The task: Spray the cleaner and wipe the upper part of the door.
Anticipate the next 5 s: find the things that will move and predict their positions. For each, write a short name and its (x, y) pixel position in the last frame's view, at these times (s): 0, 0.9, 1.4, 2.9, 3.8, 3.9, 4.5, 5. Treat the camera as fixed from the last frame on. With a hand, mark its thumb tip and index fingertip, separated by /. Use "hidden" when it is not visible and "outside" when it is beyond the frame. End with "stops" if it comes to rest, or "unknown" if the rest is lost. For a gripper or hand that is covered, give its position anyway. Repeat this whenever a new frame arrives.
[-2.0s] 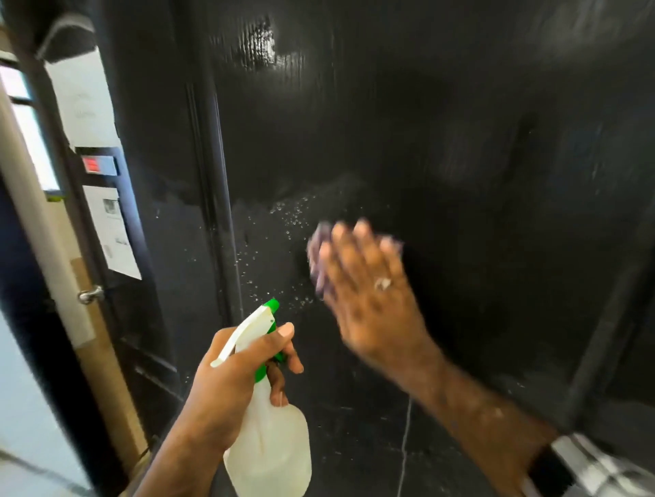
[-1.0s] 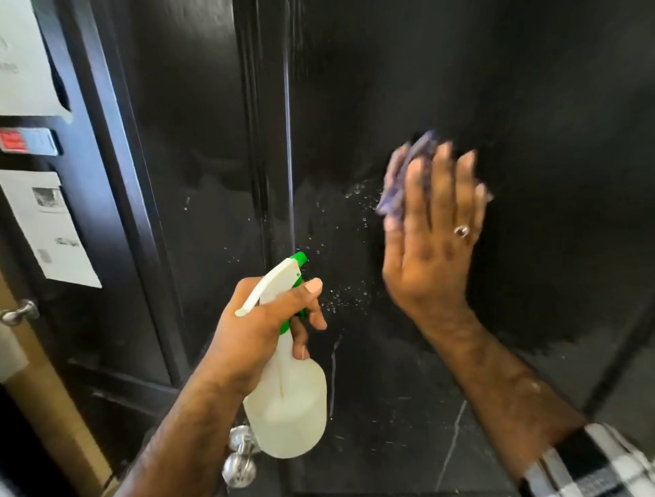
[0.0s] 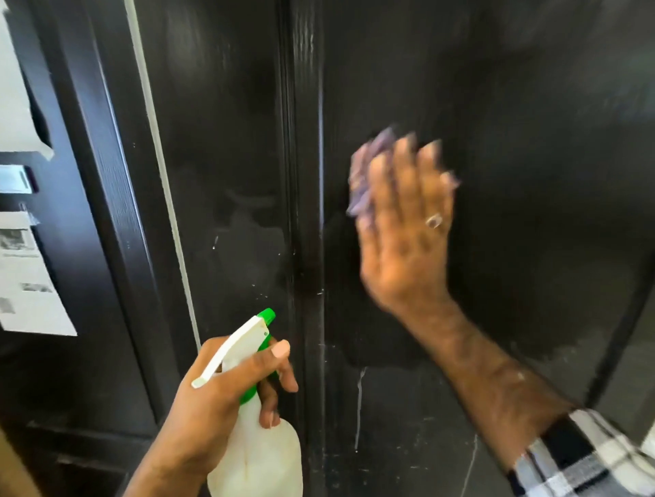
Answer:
white spray bottle with green nozzle: (254, 441) (191, 463) (157, 486) outside outside outside outside outside
purple checkered cloth: (387, 174) (322, 241) (262, 218) (277, 301) (313, 381) (311, 351) (316, 283) (318, 322)
left hand: (285, 360)/(282, 366) (218, 348)/(224, 373) (179, 365)/(186, 372) (140, 433)/(138, 415) (213, 412)/(217, 433) (218, 403)/(217, 407) (268, 395)/(244, 380) (280, 418)/(257, 398)
right hand: (373, 211)/(392, 162) (318, 254)/(310, 210) (264, 247)/(257, 194) (280, 319)/(272, 276) (320, 402)/(309, 372) (316, 349)/(310, 319) (320, 304)/(321, 266) (335, 343)/(324, 314)

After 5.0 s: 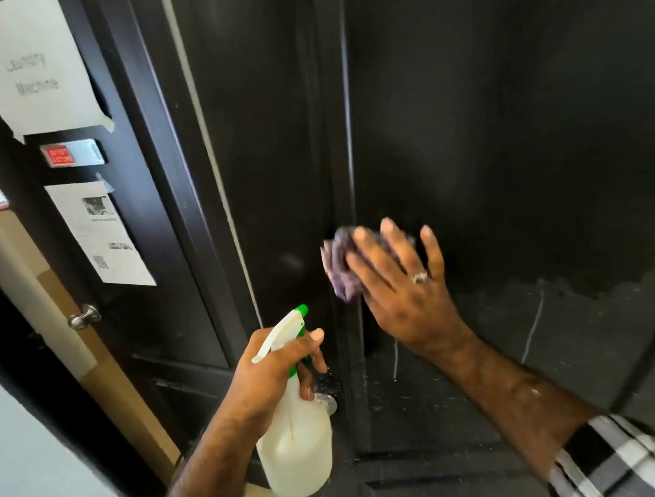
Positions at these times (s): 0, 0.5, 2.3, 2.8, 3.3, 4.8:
white spray bottle with green nozzle: (293, 416) (295, 417) (381, 402) (369, 376) (364, 385) (579, 342)
purple checkered cloth: (353, 260) (473, 300) (515, 299) (404, 320) (409, 331) (645, 266)
left hand: (321, 339)/(302, 326) (328, 343)/(309, 342) (419, 362)/(402, 368) (405, 338)/(386, 351) (407, 351)/(378, 356) (599, 296)/(571, 307)
right hand: (370, 279)/(358, 252) (484, 309)/(479, 292) (546, 302)/(546, 290) (418, 329)/(413, 311) (438, 331)/(435, 317) (632, 283)/(645, 265)

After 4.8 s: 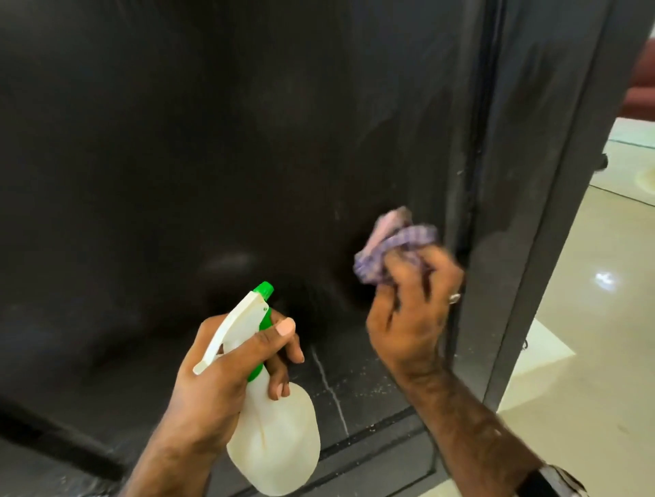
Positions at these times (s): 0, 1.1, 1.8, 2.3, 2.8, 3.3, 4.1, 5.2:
white spray bottle with green nozzle: (268, 408) (411, 362) (409, 350) (433, 326) (428, 307) (435, 279) (455, 173) (448, 205)
purple checkered cloth: (394, 249) (458, 159) (567, 174) (545, 159) (484, 105) (548, 14) outside outside
left hand: (292, 332)/(289, 340) (447, 283)/(434, 300) (441, 269)/(416, 277) (464, 255)/(450, 272) (455, 223)/(441, 244) (470, 171)/(451, 210) outside/(506, 57) (503, 49)/(490, 114)
right hand: (388, 270)/(390, 249) (459, 206)/(471, 175) (550, 191)/(567, 163) (540, 181)/(548, 150) (495, 134)/(494, 99) (518, 88)/(535, 51) outside (518, 32)/outside

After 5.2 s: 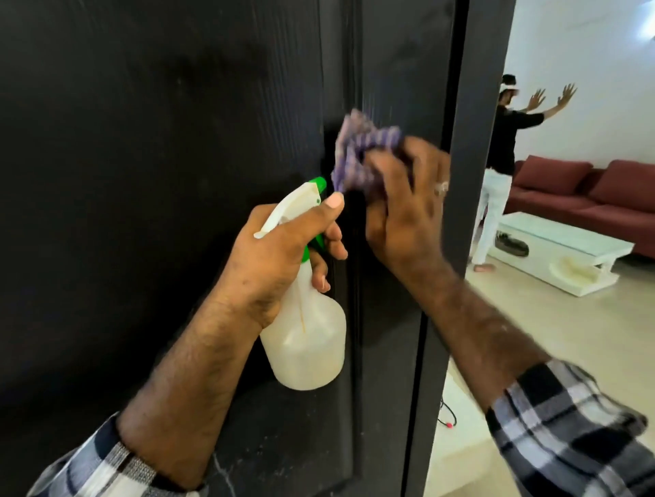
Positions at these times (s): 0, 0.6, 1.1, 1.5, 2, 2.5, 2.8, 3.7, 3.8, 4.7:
white spray bottle with green nozzle: (302, 305) (287, 423) (280, 440) (228, 474) (229, 495) outside outside outside outside outside
purple checkered cloth: (362, 154) (379, 328) (341, 356) (421, 322) (346, 338) (336, 358) (304, 379) (91, 473) outside outside
left hand: (338, 201)/(339, 239) (312, 342)/(316, 367) (302, 367)/(306, 387) (253, 387)/(258, 406) (258, 409)/(254, 409) (219, 450)/(200, 440) (150, 496)/(141, 490) outside outside outside
right hand: (377, 178)/(378, 154) (371, 346)/(381, 329) (353, 365)/(353, 345) (407, 330)/(419, 320) (350, 356)/(352, 337) (332, 369)/(344, 350) (291, 389)/(309, 382) outside/(76, 483) outside outside

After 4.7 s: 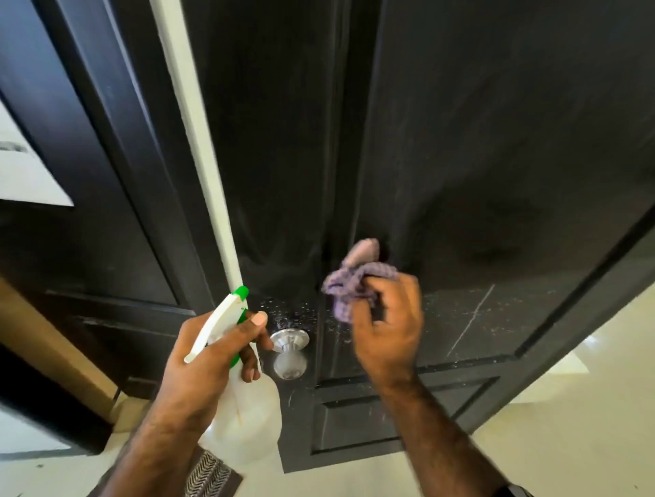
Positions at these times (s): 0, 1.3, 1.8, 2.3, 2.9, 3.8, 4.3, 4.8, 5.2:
white spray bottle with green nozzle: (238, 391) (191, 424) (187, 427) (198, 422) (223, 406) (274, 419) (322, 405) (413, 372) (460, 361)
purple checkered cloth: (357, 280) (276, 256) (262, 258) (251, 261) (273, 301) (439, 274) (424, 295) (395, 289) (558, 274)
left hand: (269, 315)/(262, 313) (212, 338)/(190, 328) (208, 337)/(193, 331) (224, 330)/(222, 329) (245, 322)/(236, 322) (310, 338)/(288, 331) (348, 328)/(331, 322) (436, 310)/(399, 299) (477, 300)/(445, 305)
right hand: (373, 296)/(373, 283) (299, 262)/(285, 254) (281, 269)/(267, 254) (277, 269)/(263, 254) (292, 314)/(279, 301) (421, 294)/(432, 280) (450, 300)/(438, 294) (410, 305)/(404, 292) (579, 287)/(570, 277)

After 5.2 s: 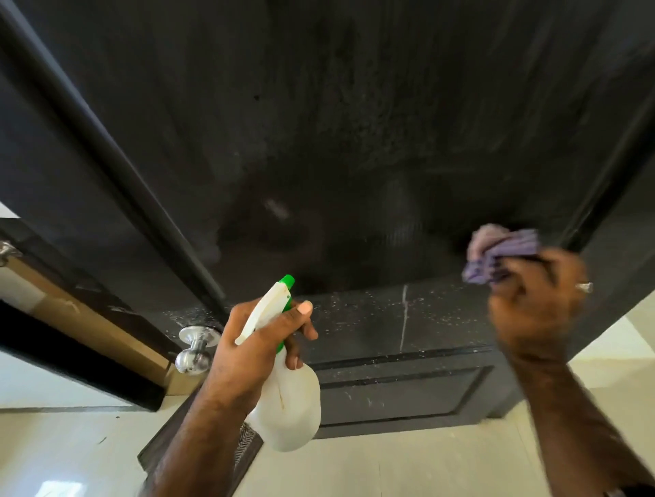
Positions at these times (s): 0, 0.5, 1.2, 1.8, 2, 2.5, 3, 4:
white spray bottle with green nozzle: (283, 379) (361, 352) (413, 340) (461, 335) (463, 343) (470, 335) (486, 339) (523, 316)
purple checkered cloth: (499, 254) (423, 275) (525, 265) (566, 253) outside (564, 261) (596, 232) (638, 262)
left hand: (311, 306)/(301, 308) (402, 290)/(362, 271) (453, 282)/(425, 277) (524, 278)/(479, 272) (524, 291)/(495, 279) (530, 280)/(498, 272) (551, 291)/(509, 279) (595, 262)/(566, 269)
right hand: (527, 270)/(515, 258) (454, 281)/(439, 280) (549, 276)/(542, 264) (573, 266)/(577, 250) outside (560, 259)/(573, 249) (609, 251)/(618, 233) (643, 255)/outside

